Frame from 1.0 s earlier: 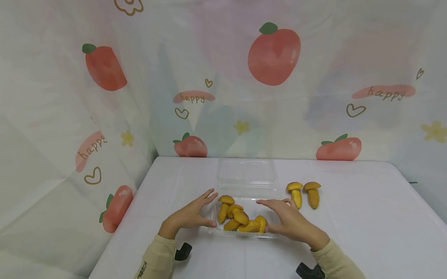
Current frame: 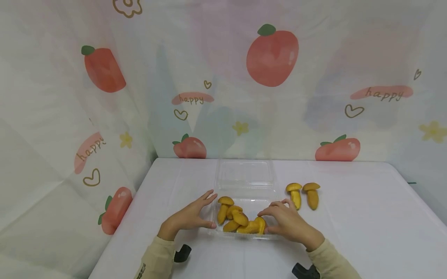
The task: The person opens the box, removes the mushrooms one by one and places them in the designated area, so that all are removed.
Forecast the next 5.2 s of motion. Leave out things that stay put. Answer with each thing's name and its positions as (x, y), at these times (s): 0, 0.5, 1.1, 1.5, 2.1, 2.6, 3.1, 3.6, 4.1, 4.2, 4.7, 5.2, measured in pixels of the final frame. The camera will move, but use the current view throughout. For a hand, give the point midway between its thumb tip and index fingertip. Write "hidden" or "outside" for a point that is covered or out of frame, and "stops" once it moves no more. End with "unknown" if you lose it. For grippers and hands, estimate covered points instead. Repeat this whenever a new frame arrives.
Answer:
yellow toy mushroom: (253, 226) (253, 225) (262, 209) (268, 198) (280, 190) (296, 184) (303, 176) (317, 175) (325, 178) (326, 179) (330, 184) (333, 188)
right hand: (269, 224) (269, 221) (274, 208) (279, 196) (286, 187) (296, 178) (310, 172) (321, 171) (331, 172) (332, 173) (336, 179) (339, 183)

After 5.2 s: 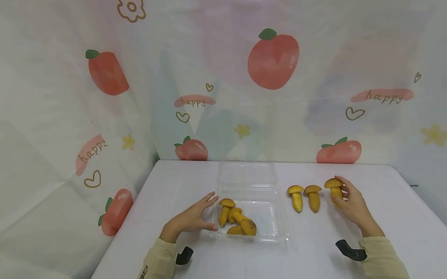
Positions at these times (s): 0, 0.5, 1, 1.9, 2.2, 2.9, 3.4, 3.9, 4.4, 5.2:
right hand: (341, 186) (342, 190) (340, 192) (339, 191) (340, 189) (347, 183) (340, 179) (327, 178) (304, 185) (274, 200)

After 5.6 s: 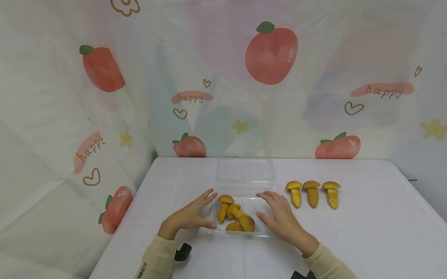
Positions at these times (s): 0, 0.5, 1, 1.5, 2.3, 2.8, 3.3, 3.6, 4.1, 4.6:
ochre toy mushroom: (242, 225) (242, 225) (241, 225) (244, 222) (259, 201) (269, 198) (281, 193) (287, 191) (298, 186) (310, 182)
right hand: (264, 203) (257, 214) (254, 220) (254, 217) (266, 194) (275, 188) (284, 183) (289, 182) (302, 176) (313, 174)

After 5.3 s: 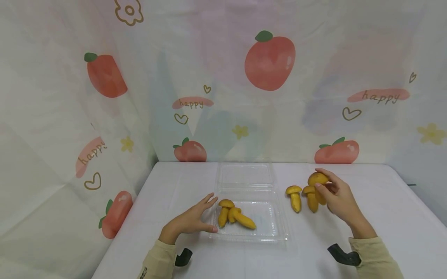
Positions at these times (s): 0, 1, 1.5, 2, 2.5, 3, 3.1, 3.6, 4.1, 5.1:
ochre toy mushroom: (318, 185) (335, 184) (346, 186) (353, 191) (353, 198) stops
right hand: (322, 176) (341, 174) (351, 176) (360, 181) (362, 191) (361, 192) (360, 192) (362, 192) (362, 189) (361, 181)

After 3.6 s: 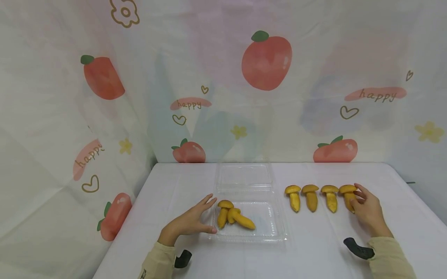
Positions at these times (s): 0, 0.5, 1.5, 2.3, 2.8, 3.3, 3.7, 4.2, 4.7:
right hand: (361, 190) (361, 187) (360, 180) (329, 177) (306, 182) (285, 190) (271, 197) (248, 208) (242, 213)

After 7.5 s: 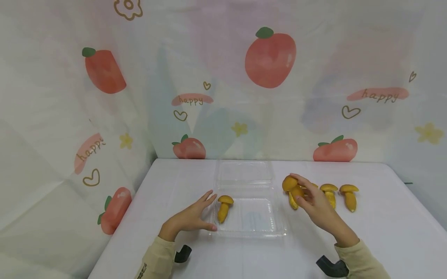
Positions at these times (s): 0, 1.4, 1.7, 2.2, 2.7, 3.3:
long yellow toy mushroom: (293, 188) (333, 181) (339, 181) (349, 183) (358, 185) (371, 188)
right hand: (299, 185) (340, 176) (346, 175) (355, 176) (366, 180) (382, 184)

